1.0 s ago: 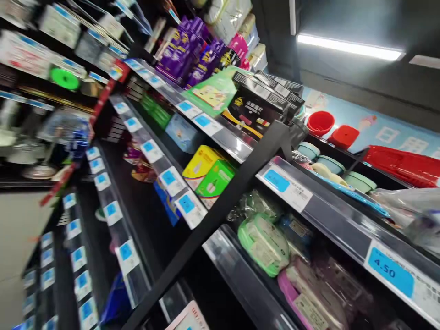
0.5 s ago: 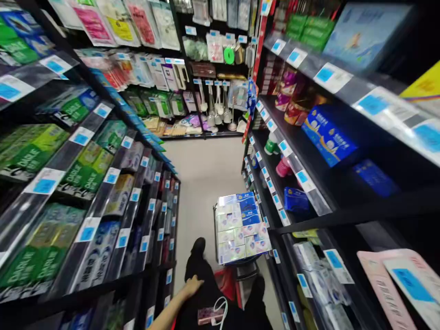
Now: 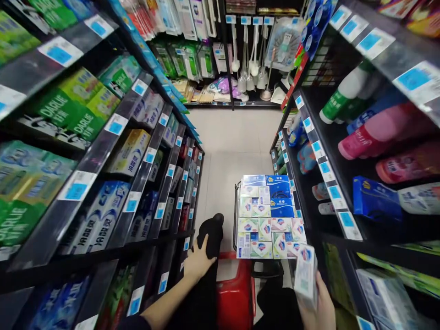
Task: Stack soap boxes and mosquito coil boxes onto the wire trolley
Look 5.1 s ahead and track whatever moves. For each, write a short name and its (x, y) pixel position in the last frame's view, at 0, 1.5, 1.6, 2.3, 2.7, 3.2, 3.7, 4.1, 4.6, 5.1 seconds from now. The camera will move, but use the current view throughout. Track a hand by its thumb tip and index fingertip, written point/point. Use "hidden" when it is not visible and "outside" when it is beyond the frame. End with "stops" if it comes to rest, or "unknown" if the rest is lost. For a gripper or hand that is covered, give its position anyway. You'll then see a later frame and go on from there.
white Safeguard soap box: (305, 273) (292, 230) (285, 209) (279, 205) stops
white Safeguard soap box: hidden hidden hidden hidden hidden hidden hidden outside (356, 279) (303, 224)
left hand: (213, 255)/(207, 234) (212, 226)/(206, 213) (212, 225)/(206, 212) (205, 224)/(198, 213) (205, 224)/(198, 213) (206, 223)/(199, 212) (207, 219)/(200, 209) (208, 222)/(200, 211) stops
right hand: (318, 268)/(305, 257) (289, 227)/(307, 217) (282, 207)/(296, 197) (279, 200)/(281, 194) (277, 201)/(279, 194) (276, 201)/(279, 194) (375, 289)/(392, 297) outside unknown

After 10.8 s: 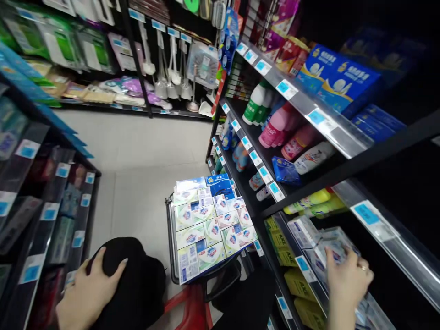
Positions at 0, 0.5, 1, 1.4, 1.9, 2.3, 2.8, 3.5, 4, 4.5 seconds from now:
white Safeguard soap box: (335, 249) (340, 258) (297, 232) (261, 211) (224, 184) (222, 191) (218, 193) stops
left hand: (123, 255)/(101, 249) (120, 260)/(104, 250) (128, 259)/(114, 248) (124, 265)/(109, 252) (119, 267)/(105, 254) (120, 268)/(105, 255) (121, 267)/(107, 254) (123, 266)/(108, 253) (123, 260)/(106, 250) (126, 262)/(109, 251)
right hand: (324, 244)/(335, 243) (341, 261)/(346, 253) unknown

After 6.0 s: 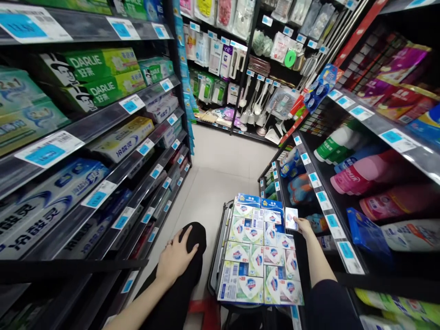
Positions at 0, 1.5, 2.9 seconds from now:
left hand: (194, 242)/(191, 226) (198, 239)/(192, 224) outside
right hand: (290, 215)/(292, 218) (294, 233)/(295, 228) outside

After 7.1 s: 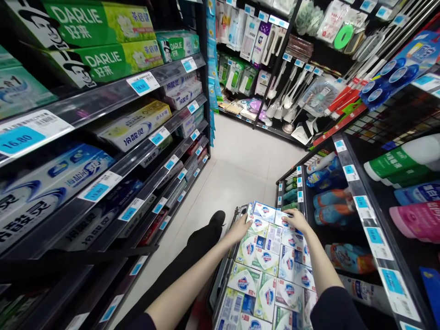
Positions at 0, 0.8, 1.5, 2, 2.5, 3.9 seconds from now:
left hand: (251, 221)/(250, 213) (259, 214)/(257, 202) (260, 206)/(255, 197) (226, 326)/(217, 315) (226, 321)/(228, 325) (228, 324)/(228, 314)
right hand: (284, 217)/(282, 212) (284, 217)/(287, 214) (293, 212)/(297, 210) outside outside outside

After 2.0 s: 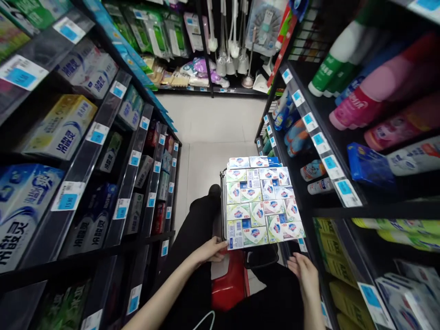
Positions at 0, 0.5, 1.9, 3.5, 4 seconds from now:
left hand: (229, 242)/(224, 242) (229, 240)/(233, 242) (231, 241)/(232, 238) (197, 227)/(185, 216) (197, 223)/(185, 212)
right hand: (297, 253)/(295, 255) (276, 236)/(278, 242) (277, 234)/(274, 240) unknown

